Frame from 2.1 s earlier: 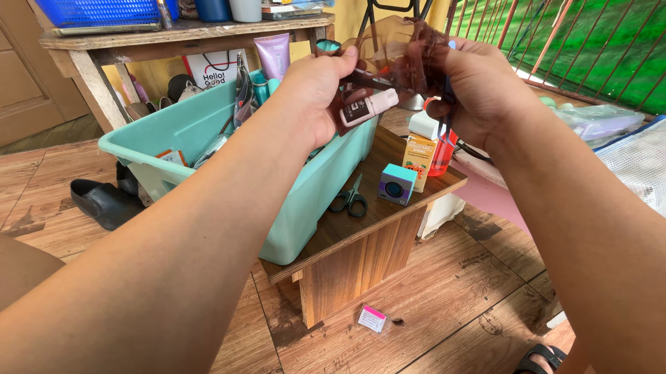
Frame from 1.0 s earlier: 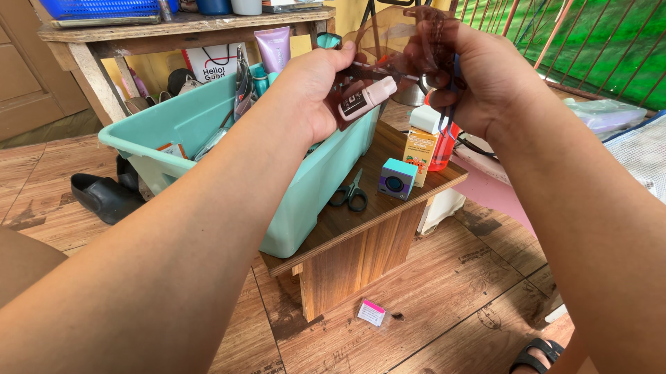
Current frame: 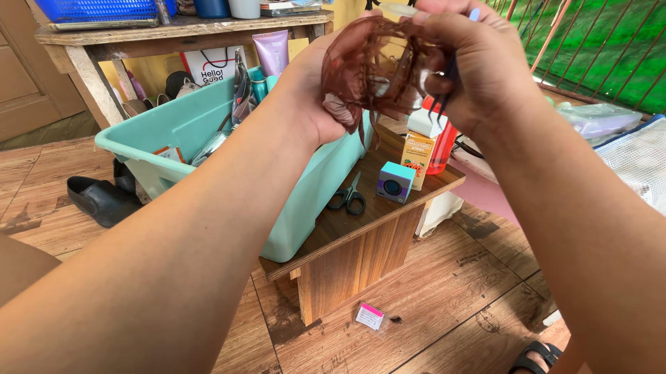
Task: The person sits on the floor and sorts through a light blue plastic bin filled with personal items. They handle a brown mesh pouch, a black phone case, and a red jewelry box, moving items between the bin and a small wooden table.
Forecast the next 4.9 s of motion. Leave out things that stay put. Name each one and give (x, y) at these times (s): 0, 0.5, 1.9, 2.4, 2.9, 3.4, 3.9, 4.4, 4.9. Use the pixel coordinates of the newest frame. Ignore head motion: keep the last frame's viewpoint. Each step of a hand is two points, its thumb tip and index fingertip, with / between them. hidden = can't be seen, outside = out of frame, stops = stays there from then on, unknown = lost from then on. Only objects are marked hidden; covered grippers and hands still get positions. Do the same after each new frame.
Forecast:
brown mesh drawstring pouch: (379, 69) (396, 67) (401, 87) (399, 89) (396, 99) (389, 102) (343, 51) (333, 53) (359, 55)
small white bottle with black label: (339, 109) (348, 106) hidden hidden hidden hidden (326, 92) (322, 87) (337, 82)
blue tweezers: (452, 75) (438, 83) hidden hidden hidden (426, 98) (453, 116) (436, 152) (432, 130)
small flat whitish strip: (400, 10) hidden (402, 17) (397, 21) (378, 21) (373, 33) (402, 85) (401, 167) (400, 169)
left hand: (367, 14)/(393, 29) (373, 1)/(372, 13) (377, 33)/(376, 34) (381, 27)/(371, 23) (373, 31)/(360, 26) (366, 38)/(357, 31) (287, 58)/(306, 61) (281, 75)/(289, 71) (309, 71)/(305, 58)
right hand: (426, 22)/(434, 9) (421, 15)/(411, 12) (421, 26)/(432, 12) (421, 13)/(414, 28) (406, 22)/(399, 39) (400, 33)/(392, 41) (421, 85)/(429, 82) (405, 167)/(410, 164) (400, 83)/(388, 93)

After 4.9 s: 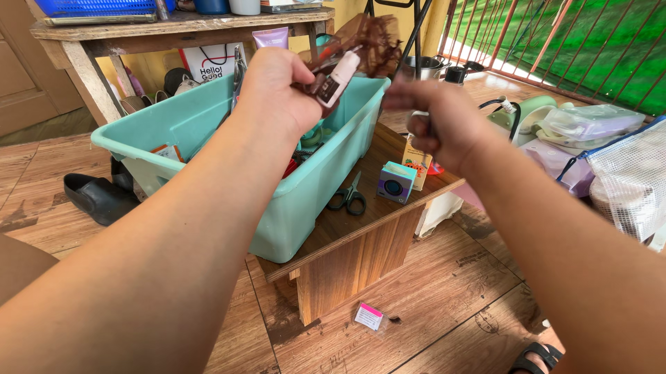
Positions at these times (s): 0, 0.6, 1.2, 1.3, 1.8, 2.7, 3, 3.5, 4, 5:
brown mesh drawstring pouch: (360, 52) (375, 47) (379, 47) (374, 45) (385, 59) (394, 61) (393, 64) (392, 62) (390, 61) (383, 63)
small white bottle with black label: (337, 79) (384, 63) (376, 72) (369, 76) (354, 79) (368, 98) (366, 97) (376, 92) (372, 98) (362, 97)
blue tweezers: (433, 129) (435, 112) (458, 106) (464, 100) (446, 98) (444, 107) (452, 103) (450, 97) (456, 96) (463, 89)
thin white stick: hidden (360, 48) (366, 48) (358, 50) hidden hidden hidden hidden (384, 49) (391, 46)
left hand: (308, 68)/(305, 55) (345, 52)/(349, 41) (323, 49)/(338, 37) (321, 48)/(333, 34) (336, 55)/(343, 51) (369, 73)/(376, 70) (367, 73)/(369, 66) (373, 59)/(376, 58) (369, 35)/(376, 45) (351, 42)/(358, 52)
right hand: (401, 81)/(389, 91) (418, 45)/(427, 47) (427, 52)/(444, 45) (436, 54)/(450, 37) (424, 61)/(416, 54) (425, 36)/(414, 64) (421, 49)/(418, 70) (419, 58)/(413, 62) (431, 57)/(420, 53) (444, 32)/(449, 32)

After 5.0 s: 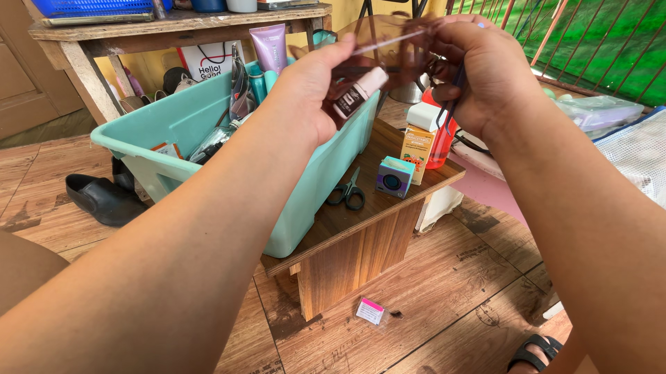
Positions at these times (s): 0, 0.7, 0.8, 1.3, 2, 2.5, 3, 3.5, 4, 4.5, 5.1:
brown mesh drawstring pouch: (379, 58) (381, 64) (388, 60) (385, 47) (388, 59) (383, 61) (387, 57) (388, 57) (388, 60) (385, 63) (377, 59)
small white bottle with black label: (359, 92) (380, 93) (385, 90) (376, 81) (378, 101) (366, 104) (363, 100) (357, 100) (356, 100) (361, 104) (352, 100)
blue tweezers: (459, 83) (457, 81) (460, 79) (453, 79) (465, 68) (486, 63) (486, 64) (484, 69) (482, 64) (481, 65) (488, 58)
thin white stick: (387, 42) (376, 43) (382, 38) (382, 40) (381, 38) (409, 17) (413, 24) (415, 20) (409, 25) (414, 19) (434, 11)
thin black pencil: hidden (369, 70) (373, 68) (379, 63) (388, 57) (400, 50) (402, 53) (407, 50) (407, 53) (410, 49) (419, 41)
left hand: (347, 38)/(354, 48) (352, 33)/(368, 45) (357, 52)/(365, 49) (367, 56)/(358, 33) (372, 68)/(375, 53) (341, 56)/(355, 52) (364, 49)/(371, 54) (343, 40)/(355, 51) (365, 64)/(365, 58) (366, 61)/(368, 64) (346, 52)/(354, 56)
right hand: (439, 27)/(444, 26) (432, 46)/(437, 32) (439, 40)/(445, 26) (426, 49)/(429, 39) (432, 38)/(441, 26) (449, 17)/(462, 13) (447, 18)/(461, 12) (451, 18)/(468, 13) (448, 28)/(458, 13) (448, 17)/(461, 14) (458, 9)/outside

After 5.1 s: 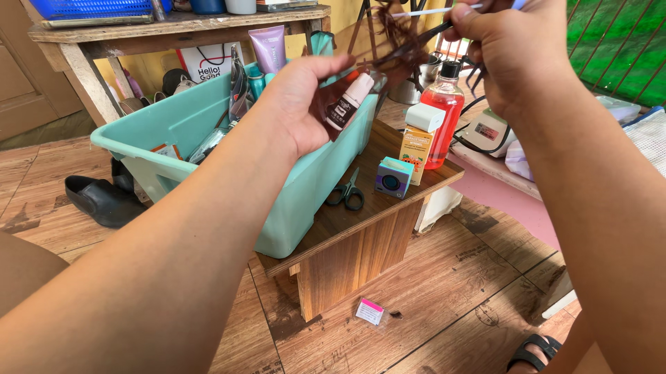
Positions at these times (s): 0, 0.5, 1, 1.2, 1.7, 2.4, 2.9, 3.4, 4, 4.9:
brown mesh drawstring pouch: (375, 60) (348, 63) (287, 40) (296, 44) (308, 48) (342, 50) (345, 49) (348, 69) (353, 62) (347, 93)
small white bottle with black label: (350, 101) (320, 95) (291, 57) (292, 68) (295, 69) (343, 64) (347, 66) (356, 81) (419, 36) (354, 193)
blue tweezers: (485, 58) (491, 64) (497, 110) (451, 148) (377, 195) (428, 94) (430, 93) (432, 98) (463, 88) (409, 125)
thin white stick: (431, 11) (421, 20) (421, 109) (399, 134) (352, 185) (371, 189) stops
thin black pencil: (416, 42) (426, 44) (417, 114) (392, 149) (368, 172) (372, 178) stops
left hand: (344, 53)/(352, 57) (311, 49)/(315, 57) (252, 48)/(276, 34) (255, 53)/(282, 28) (261, 43)/(289, 20) (328, 56)/(342, 43) (333, 61)/(341, 59) (339, 71)/(343, 68) (305, 56)/(323, 65) (325, 79)/(333, 81)
right hand: (455, 10)/outside (455, 16)/(468, 10) (455, 95)/(469, 96) (417, 138)/(422, 138) (366, 196)/(368, 191) (401, 36)/(404, 47) (404, 54)/(395, 56) (386, 67)/(384, 70) (440, 29)/(440, 33) (380, 135)/(382, 124)

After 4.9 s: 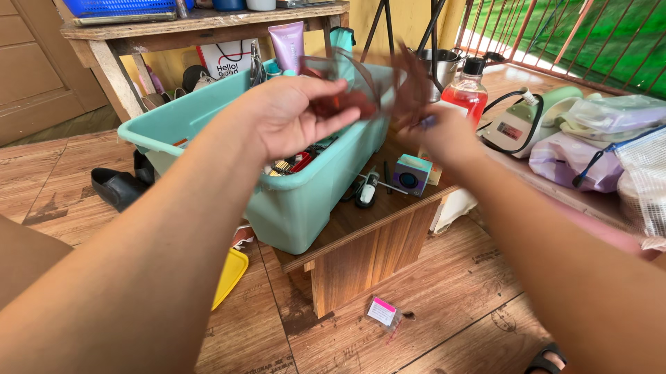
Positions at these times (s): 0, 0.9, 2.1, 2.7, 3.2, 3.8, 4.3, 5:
brown mesh drawstring pouch: (366, 89) (397, 176) (443, 133) (531, 118) (581, 106) (426, 69) (366, 57) (355, 52)
blue tweezers: (428, 123) (451, 137) (503, 259) hidden hidden (495, 305) (493, 147) (467, 127)
small clear packet with pink and white label: (383, 314) (383, 314) (383, 314) (383, 314) (485, 315) (448, 266) (441, 111) (412, 82)
left hand: (345, 75)/(352, 77) (404, 129)/(394, 121) (438, 146)/(429, 129) (548, 76)/(514, 47) (635, 25)/(584, 26) (412, 38)/(413, 36) (361, 51)/(368, 57) (384, 50)/(386, 60)
right hand: (398, 133)/(400, 121) (407, 145)/(402, 142) (457, 259)/(449, 252) (476, 341)/(482, 329) (488, 341)/(508, 314) (459, 269)/(463, 283) (462, 97)/(460, 125) (444, 63)/(439, 90)

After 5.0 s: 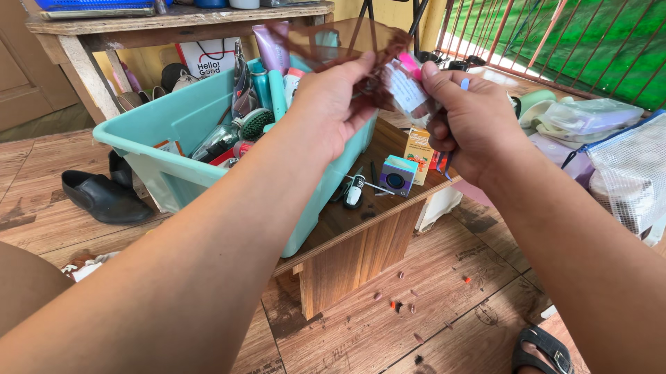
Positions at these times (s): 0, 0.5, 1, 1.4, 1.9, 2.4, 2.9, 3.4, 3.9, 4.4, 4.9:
brown mesh drawstring pouch: (343, 52) (363, 59) (331, 48) (326, 47) (335, 45) (379, 48) (402, 62) (420, 81) (402, 127) (402, 152) (395, 143)
blue tweezers: (454, 129) (459, 109) (475, 104) (472, 118) (481, 128) (491, 118) (472, 111) (467, 123) (473, 135) (471, 147) (446, 87)
small clear packet with pink and white label: (406, 85) (417, 85) (416, 92) (412, 93) (425, 98) (390, 371) stops
left hand: (372, 52)/(375, 61) (394, 71)/(393, 72) (354, 43)/(346, 45) (345, 42)/(341, 47) (354, 46)/(352, 50) (379, 55)/(375, 43) (388, 51)/(386, 61) (433, 54)/(411, 75) (390, 83)/(403, 64) (382, 111)/(392, 111) (383, 106)/(385, 86)
right hand: (432, 66)/(427, 92) (433, 62)/(443, 80) (442, 62)/(448, 81) (435, 89)/(442, 78) (437, 106)/(449, 99) (444, 89)/(446, 89) (439, 64)/(441, 73) (442, 72)/(438, 82) (446, 100)/(445, 100) (433, 112)/(438, 118) (406, 118)/(433, 80)

